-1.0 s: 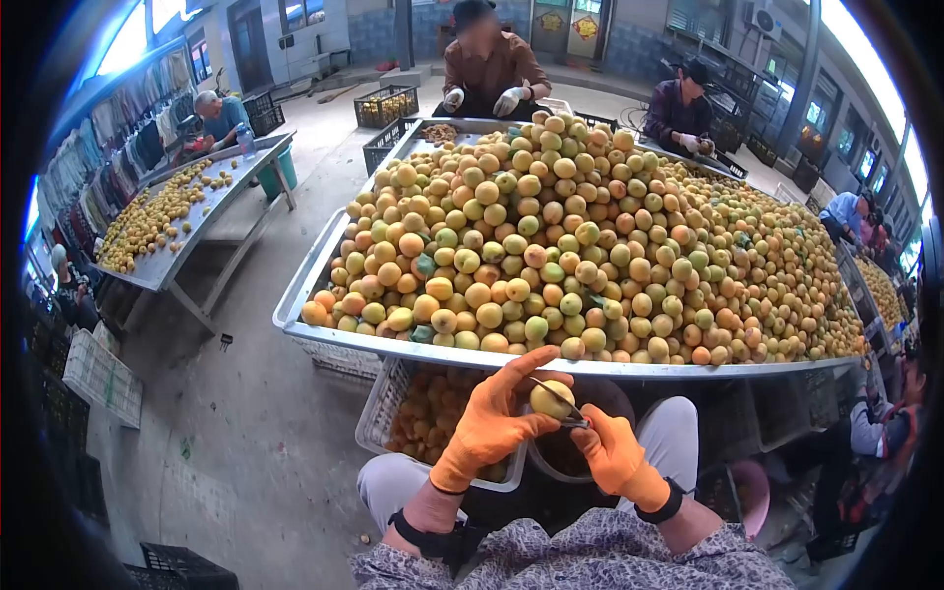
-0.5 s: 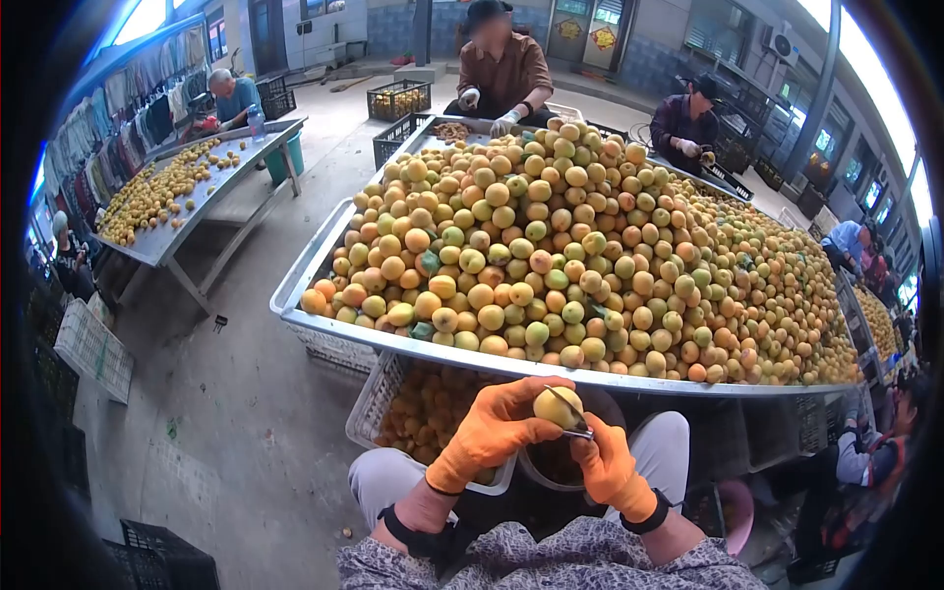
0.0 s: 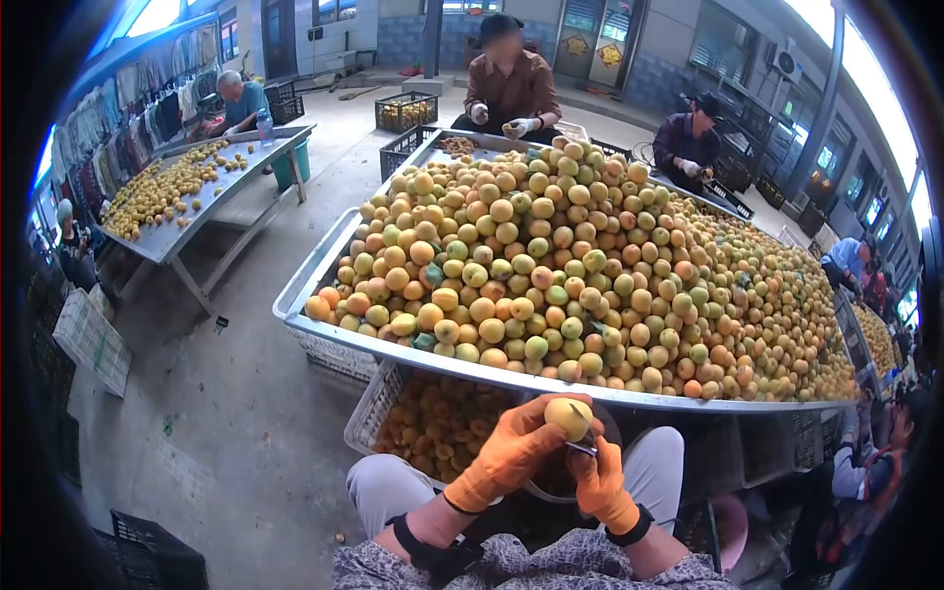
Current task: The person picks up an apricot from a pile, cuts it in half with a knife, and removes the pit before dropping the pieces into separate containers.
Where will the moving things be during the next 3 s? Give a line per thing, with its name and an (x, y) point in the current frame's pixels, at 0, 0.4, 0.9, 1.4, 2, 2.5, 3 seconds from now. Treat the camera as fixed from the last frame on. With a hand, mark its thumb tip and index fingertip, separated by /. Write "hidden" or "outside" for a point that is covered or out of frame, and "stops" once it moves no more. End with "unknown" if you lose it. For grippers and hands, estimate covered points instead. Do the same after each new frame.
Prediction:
yellow apricot: (568, 419) (576, 435) (574, 426) (575, 428) (537, 389) (541, 433) (537, 423)
small paring knife: (588, 438) (595, 452) (594, 447) (593, 444) (655, 411) (558, 429) (556, 407)
left hand: (565, 431)/(584, 402) (576, 454)/(589, 410) (575, 441)/(586, 403) (575, 449)/(584, 408) (539, 398)/(545, 376) (551, 403)/(567, 395) (520, 389)/(544, 389)
right hand: (579, 452)/(573, 426) (582, 459)/(576, 430) (580, 457)/(581, 458) (579, 453)/(579, 449) (610, 431)/(621, 428) (529, 456)/(540, 409) (532, 431)/(533, 404)

